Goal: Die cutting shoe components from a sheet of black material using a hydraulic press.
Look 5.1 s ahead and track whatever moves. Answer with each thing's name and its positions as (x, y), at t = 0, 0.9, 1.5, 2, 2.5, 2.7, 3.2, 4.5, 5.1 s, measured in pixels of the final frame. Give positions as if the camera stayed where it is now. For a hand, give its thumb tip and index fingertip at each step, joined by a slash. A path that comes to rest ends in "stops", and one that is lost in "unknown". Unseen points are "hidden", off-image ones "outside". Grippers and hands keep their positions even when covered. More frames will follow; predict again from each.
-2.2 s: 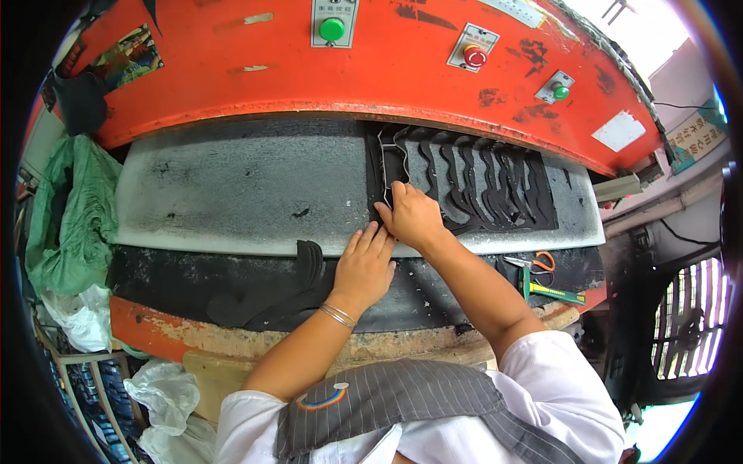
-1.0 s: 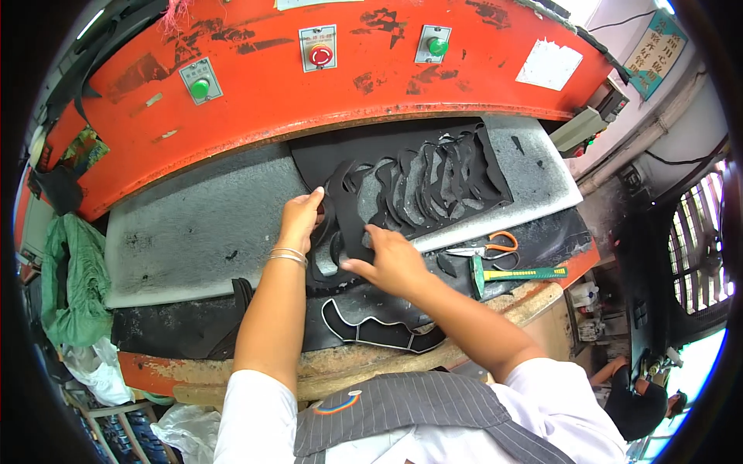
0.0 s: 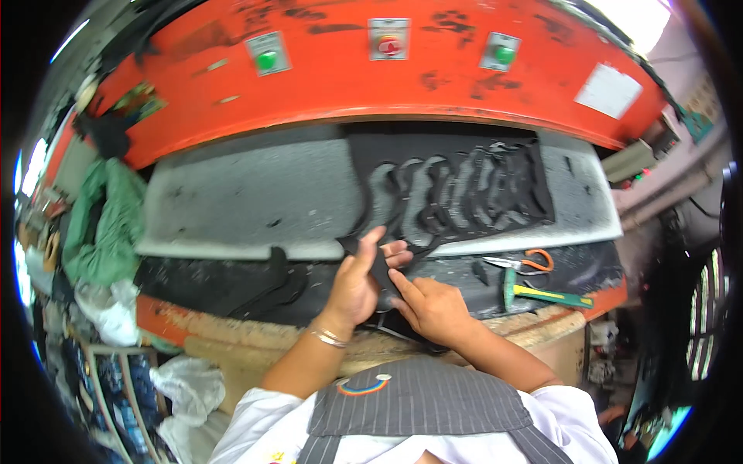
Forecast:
wavy steel cutting die: (401, 331) (401, 331) (401, 331) (401, 331) (401, 331) (401, 331) (401, 331) hidden (220, 372)
large black material sheet: (447, 186) (440, 195) (453, 191) (425, 235) (412, 239) (428, 239) (421, 233) (431, 231) (420, 217)
stack of black cut pieces: (269, 288) (269, 288) (269, 288) (269, 288) (228, 290) (236, 290) (207, 276) (258, 292) (212, 331)
left hand: (361, 236)/(389, 230) (236, 278)/(213, 248) (358, 130)/(351, 136) (298, 249)/(288, 238) (234, 318)/(213, 281) (238, 315)/(222, 288) (233, 299)/(226, 279) (275, 364)/(255, 309) (209, 369)/(220, 346)
right hand: (395, 304)/(398, 266) (456, 254)/(456, 243) (482, 253)/(481, 240) (466, 342)/(463, 331) (464, 322)/(457, 307) (458, 361)/(454, 347) (454, 351)/(449, 336) (485, 394)/(463, 385) (239, 375)/(228, 353)

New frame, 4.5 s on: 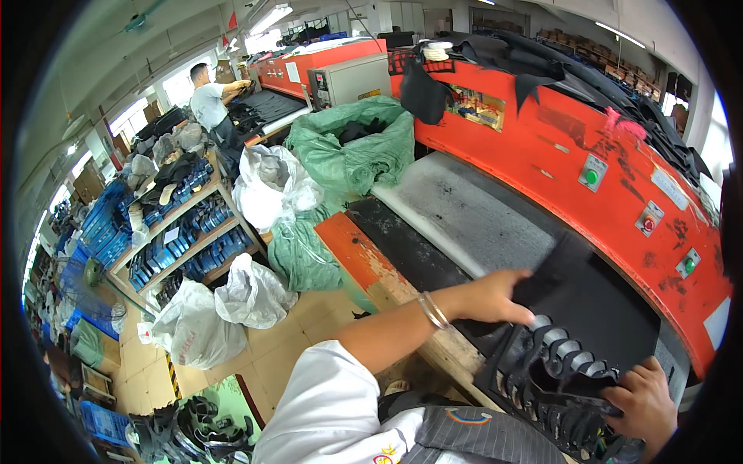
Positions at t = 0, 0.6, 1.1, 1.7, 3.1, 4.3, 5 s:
wavy steel cutting die: hidden (418, 300) (439, 315) (481, 256) (505, 336) stops
stack of black cut pieces: (546, 276) (424, 247) (450, 261) (449, 271) (448, 256) (449, 266) (444, 269)
left hand: (528, 320)/(532, 284) (416, 291)/(433, 287) (428, 302)/(444, 293) (445, 269)/(448, 272) (443, 317)/(452, 279) (452, 323)/(463, 288) (448, 321)/(450, 282)
right hand: (603, 418)/(608, 396) (457, 314)/(441, 297) (469, 332)/(455, 318) (462, 292)/(467, 293) (447, 280)/(468, 241) (449, 289)/(479, 240) (448, 285)/(452, 267)

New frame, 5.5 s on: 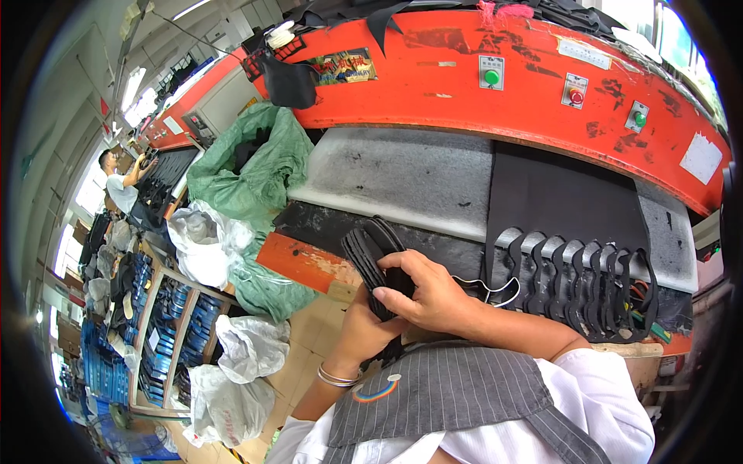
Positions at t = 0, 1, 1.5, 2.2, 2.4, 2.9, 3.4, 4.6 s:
wavy steel cutting die: (485, 291) (474, 260) (607, 206) (602, 193) (602, 193) (603, 198) (595, 201) (504, 175)
large black material sheet: (567, 238) (567, 238) (568, 220) (561, 219) (566, 219) (557, 232) stops
stack of black cut pieces: (377, 269) (366, 194) stops
left hand: (415, 314)/(395, 272) (436, 183)/(433, 174) (482, 190)/(475, 200) (480, 183)/(470, 182) (487, 183)/(477, 183) (490, 221)/(485, 200) (490, 226)/(487, 213) (489, 225)/(484, 210)
right hand: (384, 291)/(383, 264) (467, 277)/(467, 255) (607, 219)/(599, 197) (622, 224)/(628, 234) (626, 221)/(632, 227) (587, 238)/(599, 212) (582, 239)/(598, 216) (500, 224)/(508, 189)

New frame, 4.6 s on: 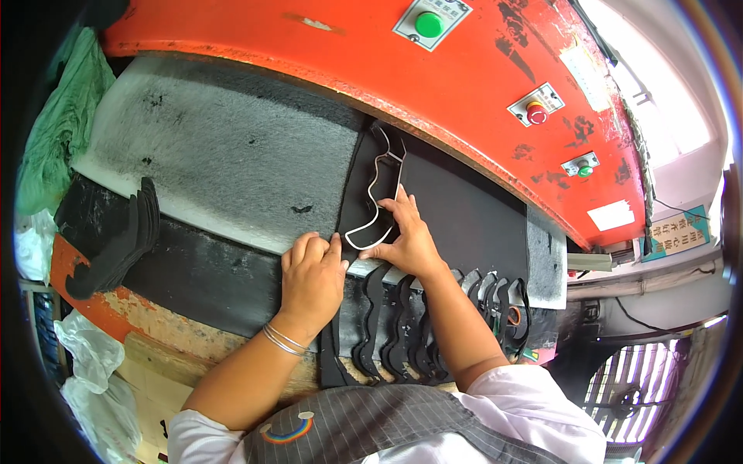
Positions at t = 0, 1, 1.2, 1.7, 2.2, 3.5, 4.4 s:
wavy steel cutting die: (384, 188) hidden hidden hidden (403, 203) (465, 201) (438, 174)
wavy black cut piece: hidden hidden hidden hidden hidden (402, 166) (341, 170)
sliding press table with grey cutting board: (319, 238) (319, 238) (319, 238) (338, 210) (339, 253) stops
left hand: (345, 267)/(338, 239) (477, 146)/(438, 164) (387, 335)/(360, 346) (366, 329)/(346, 332) (357, 294)/(360, 266) (390, 193)/(377, 192) (341, 162)/(335, 172)
right hand: (361, 259)/(380, 202) (613, 217)/(626, 214) (475, 344)/(490, 317) (440, 354)/(448, 333) (369, 269)/(365, 251) (433, 263)/(439, 256) (370, 250)/(390, 201)

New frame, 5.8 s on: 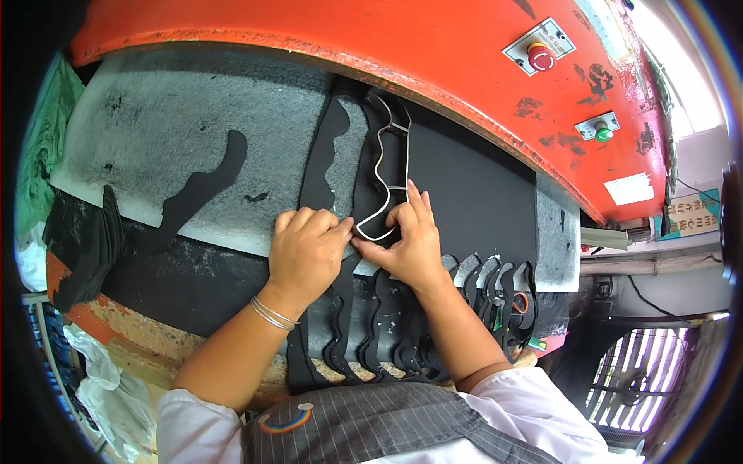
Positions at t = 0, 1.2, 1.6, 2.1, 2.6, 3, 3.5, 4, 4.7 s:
wavy steel cutting die: (390, 166) hidden hidden (416, 210) (405, 146) (470, 174) (425, 172) (428, 168) (480, 244)
left hand: (347, 234)/(351, 223) (378, 402)/(350, 399) (370, 412)/(355, 400) (391, 329)/(378, 306) (356, 260)/(345, 213) (363, 260)/(361, 220) (379, 251)/(387, 221) (378, 249)/(388, 221) (408, 159)/(405, 147)
right hand: (361, 240)/(393, 223) (471, 352)/(502, 322) (407, 393)/(420, 374) (415, 314)/(420, 290) (413, 204)/(423, 198) (452, 241)/(465, 236) (389, 244)/(421, 221) (387, 244)/(418, 232) (637, 236)/(640, 219)

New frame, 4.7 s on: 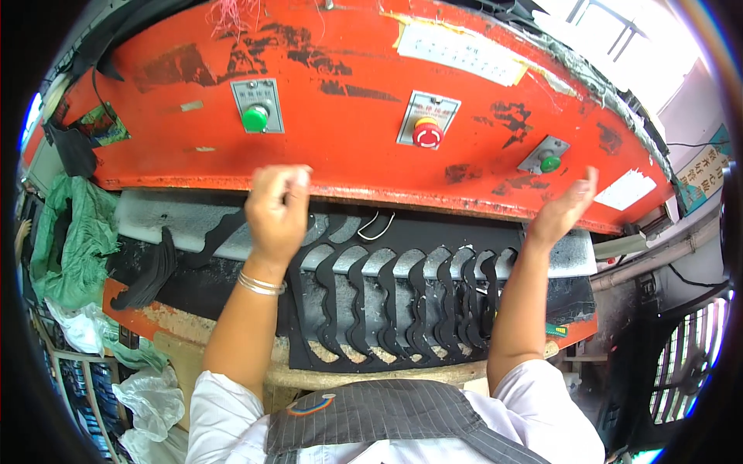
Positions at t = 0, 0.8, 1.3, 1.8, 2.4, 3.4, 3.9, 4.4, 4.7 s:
wavy steel cutting die: (376, 225) (376, 225) (376, 225) (361, 200) (444, 236) (454, 337) (453, 337) (398, 342) (402, 369)
wavy black cut piece: hidden hidden hidden hidden (388, 214) (464, 221) (385, 298) hidden hidden
sliding press table with grey cutting board: (348, 267) (343, 245) (343, 240) (356, 271) stops
left hand: (300, 178)/(302, 174) (358, 340)/(355, 315) (359, 324)/(350, 309) (358, 291)/(353, 266) (362, 284)/(358, 256) (382, 217)/(375, 202) (376, 256)/(379, 244) (423, 388)/(422, 359) (444, 423)/(434, 381)
right hand: (582, 182)/(589, 167) (392, 339)/(395, 311) (392, 351)/(392, 328) (380, 259)/(362, 248) (463, 291)/(470, 251) (492, 210)/(489, 206) (450, 358)/(447, 322) (457, 408)/(460, 366) (452, 426)/(446, 402)

